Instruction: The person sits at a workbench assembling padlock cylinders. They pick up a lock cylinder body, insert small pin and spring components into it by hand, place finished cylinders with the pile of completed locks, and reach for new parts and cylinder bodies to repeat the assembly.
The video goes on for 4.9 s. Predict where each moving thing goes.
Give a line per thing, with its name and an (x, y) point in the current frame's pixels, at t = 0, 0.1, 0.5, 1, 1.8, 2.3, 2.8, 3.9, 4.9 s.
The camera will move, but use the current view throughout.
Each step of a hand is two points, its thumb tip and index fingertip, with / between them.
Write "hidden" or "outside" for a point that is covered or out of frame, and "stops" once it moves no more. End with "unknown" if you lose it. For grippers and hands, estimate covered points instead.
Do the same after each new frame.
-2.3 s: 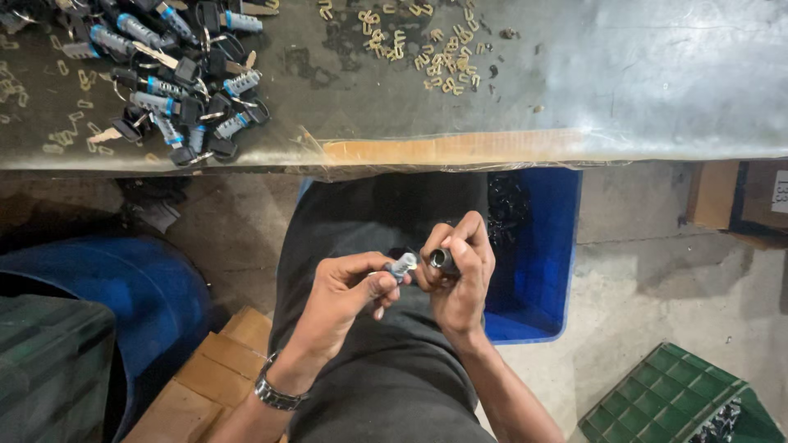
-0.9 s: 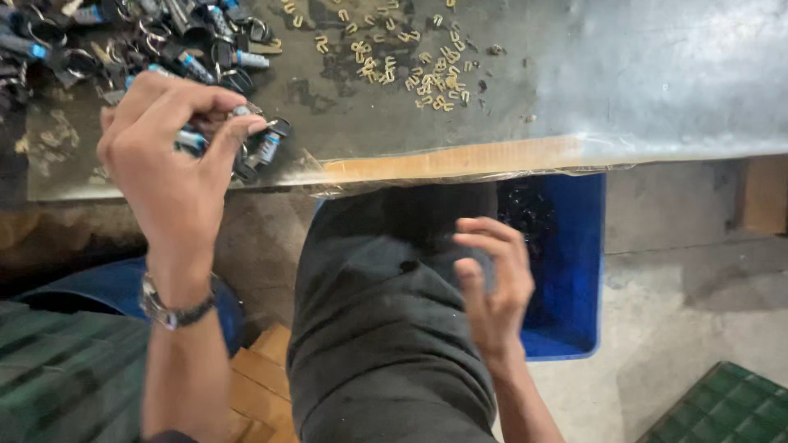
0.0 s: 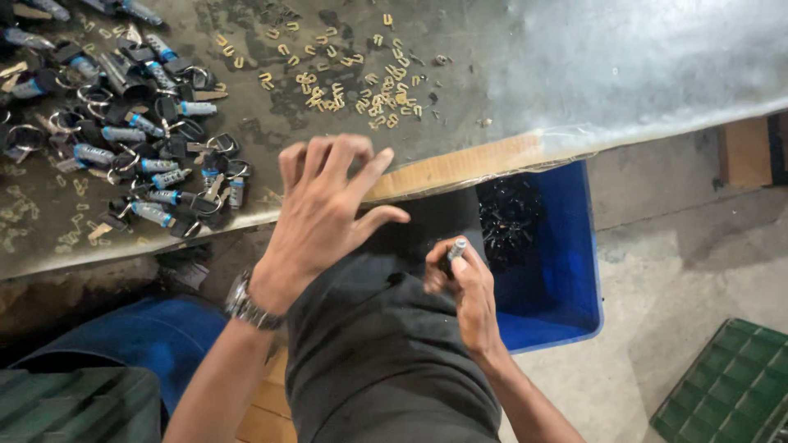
silver and blue lock cylinder with keys: (457, 250) (445, 246) (418, 254) (405, 269) (412, 278) (378, 285) (357, 271) (409, 293) hidden
black tubular lock housing: hidden hidden hidden hidden hidden hidden outside (435, 292) hidden
small brass U-shaped clip: hidden hidden (377, 260) (385, 271) (394, 274) hidden hidden hidden hidden
left hand: (401, 220)/(385, 157) (371, 219)/(368, 175) (366, 264)/(368, 256) (379, 278)/(378, 267) (389, 285)/(383, 255) (381, 296)/(379, 286) (360, 278)/(363, 265) (394, 301)/(395, 298) (267, 205)/(245, 186)
right hand: (457, 254)/(430, 257) (444, 257)/(419, 252) (416, 268)/(402, 253) (408, 284)/(400, 278) (411, 291)/(411, 283) (520, 20)/(537, 32) outside (449, 267)/(449, 277) (547, 246)/(555, 241)

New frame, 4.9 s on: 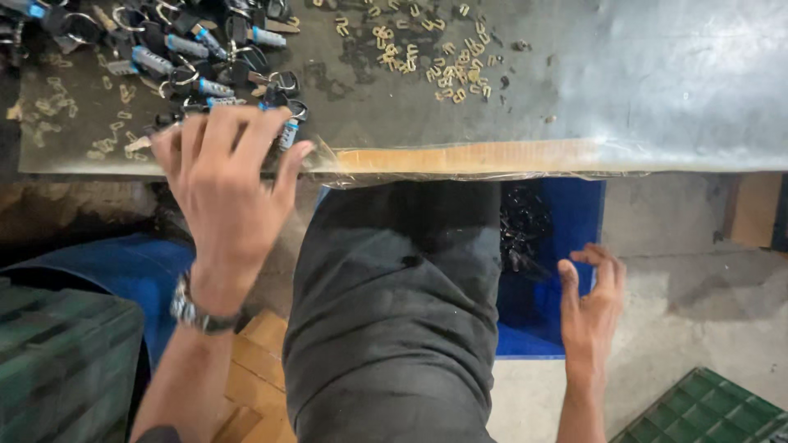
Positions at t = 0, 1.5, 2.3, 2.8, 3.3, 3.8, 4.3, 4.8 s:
silver and blue lock cylinder with keys: (288, 133) (447, 236) (480, 239) (503, 243) (506, 242) (497, 231) (436, 206) (398, 200)
small brass U-shaped clip: hidden hidden (458, 225) (502, 237) (515, 229) (505, 218) hidden hidden
left hand: (310, 156)/(293, 131) (399, 190)/(400, 145) (451, 234)/(450, 225) (492, 243)/(499, 226) (505, 230)/(508, 220) (492, 224)/(496, 210) (420, 212)/(413, 195) (383, 206)/(375, 174)
right hand: (564, 259)/(572, 255) (439, 253)/(434, 230) (492, 241)/(465, 230) (514, 249)/(491, 247) (514, 248)/(495, 250) (501, 244)/(487, 243) (449, 231)/(445, 229) (413, 226)/(417, 223)

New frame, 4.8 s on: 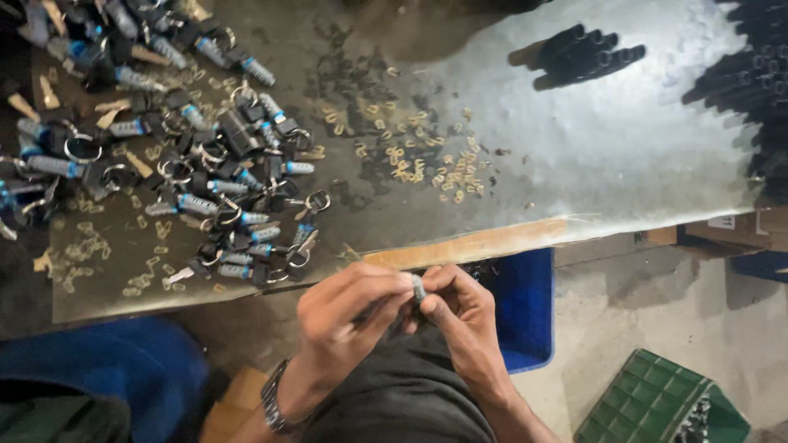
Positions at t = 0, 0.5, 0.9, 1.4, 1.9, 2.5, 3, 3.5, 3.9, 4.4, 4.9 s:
silver and blue lock cylinder with keys: (417, 288) (407, 318) (405, 288) (413, 297) (420, 301) (428, 313) (453, 326) (480, 324) hidden hidden hidden
black tubular lock housing: (625, 57) (625, 57) (625, 57) (681, 192) (492, 315) (481, 320) (481, 326) (510, 327) hidden hidden hidden
silver and blue lock cylinder with keys: (303, 234) (303, 234) (303, 234) (303, 234) (303, 234) (303, 234) (303, 234) (303, 234) (314, 230) (487, 299) (437, 313)
left hand: (403, 293)/(397, 269) (416, 332)/(414, 308) (415, 298)/(417, 279) (402, 307)/(413, 295) (415, 314)/(420, 316) (420, 321)/(426, 321) (438, 334)/(433, 332) (429, 325)/(433, 319) (326, 204)/(321, 194) (455, 270)/(457, 250) (458, 255)/(448, 189)
right hand: (424, 300)/(425, 295) (529, 231)/(527, 208) (608, 50)/(626, 21) (680, 193)/(671, 172) (508, 304)/(485, 291) (492, 300)/(476, 302) (476, 298)/(476, 312) (518, 297)/(510, 314) (498, 288)/(500, 275) (470, 296)/(452, 297) (431, 323)/(435, 303)

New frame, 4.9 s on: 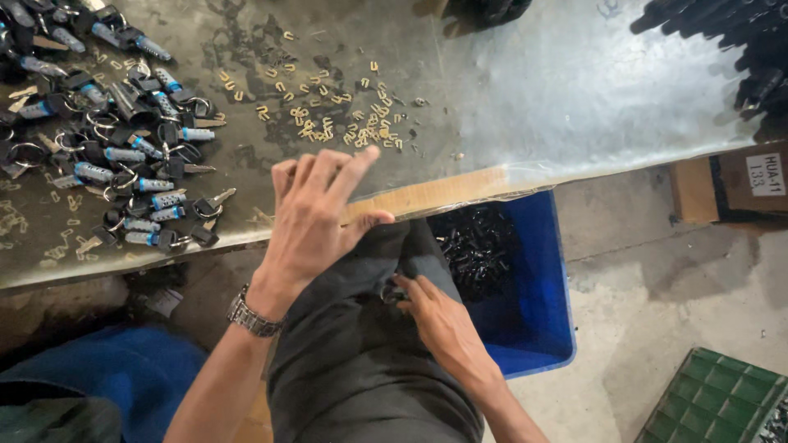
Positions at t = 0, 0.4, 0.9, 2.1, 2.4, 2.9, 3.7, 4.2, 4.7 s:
silver and blue lock cylinder with keys: (396, 292) (421, 296) (413, 268) (405, 279) (406, 305) (378, 285) (374, 262) (379, 284) (386, 288)
black tubular lock housing: hidden hidden hidden hidden hidden outside (484, 242) (424, 273) (423, 286)
small brass U-shaped clip: hidden (362, 183) (345, 247) (396, 273) hidden hidden hidden hidden hidden
left hand: (396, 220)/(373, 151) (392, 220)/(362, 161) (343, 250)/(339, 239) (390, 286)/(390, 272) (398, 310)/(402, 284) (388, 287)/(377, 276) (358, 275)/(377, 257) (369, 292)/(380, 299) (377, 294)/(382, 294)
right hand: (400, 306)/(403, 285) (405, 307)/(412, 287) (420, 277)/(402, 280) (404, 298)/(408, 290) (405, 324)/(407, 307) (544, 14)/outside (491, 257)/(493, 222) (447, 264)/(425, 260) (439, 263)/(429, 269)

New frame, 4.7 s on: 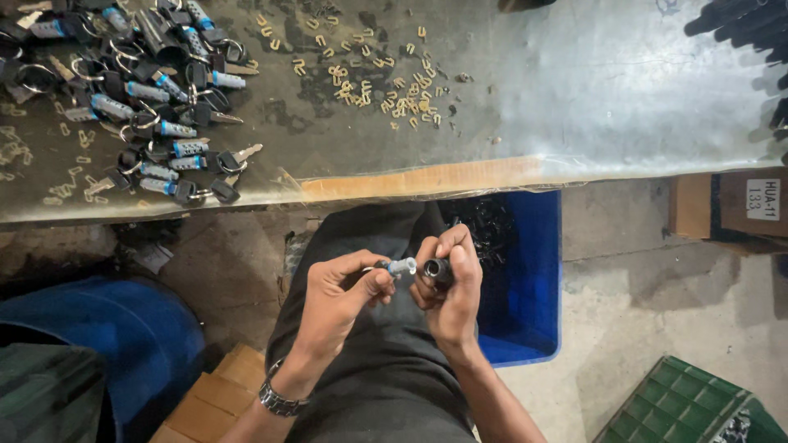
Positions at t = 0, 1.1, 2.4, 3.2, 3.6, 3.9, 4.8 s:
silver and blue lock cylinder with keys: (186, 162) hidden (450, 259) (425, 254) (421, 261) (421, 261) (381, 277)
small brass U-shaped clip: hidden hidden hidden (399, 249) (413, 255) (416, 255) hidden
left hand: (389, 273)/(393, 273) (254, 188)/(237, 157) (385, 211)/(389, 170) (392, 254)/(391, 246) (403, 258)/(403, 249) (409, 260)/(410, 253) (387, 283)/(385, 271)
right hand: (458, 248)/(445, 253) (522, 254)/(529, 249) (431, 270)/(434, 252) (428, 262)/(408, 252) (426, 269)/(413, 270) (424, 272)/(413, 273) outside

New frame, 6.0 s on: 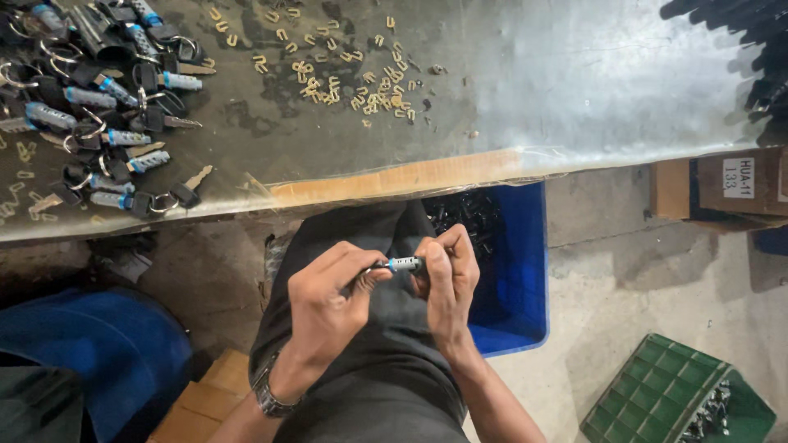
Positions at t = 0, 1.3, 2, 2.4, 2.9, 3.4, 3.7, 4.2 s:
silver and blue lock cylinder with keys: hidden hidden (198, 144) (380, 243) (423, 249) (408, 248) (404, 239) (403, 248)
small brass U-shaped clip: hidden hidden hidden hidden hidden (351, 163) (355, 162) (366, 222)
left hand: (384, 270)/(380, 261) (244, 184)/(206, 135) (198, 156)/(188, 138) (360, 278)/(358, 268) (289, 127)/(319, 81) (302, 140)/(320, 97) (362, 198)/(357, 158) (365, 226)/(364, 216)
right hand: (436, 241)/(434, 259) (437, 239)/(441, 222) (353, 264)/(351, 240) (393, 242)/(359, 246) (412, 255)/(403, 241) (400, 257)/(396, 244) (394, 249)/(391, 238) (394, 261)/(411, 251)

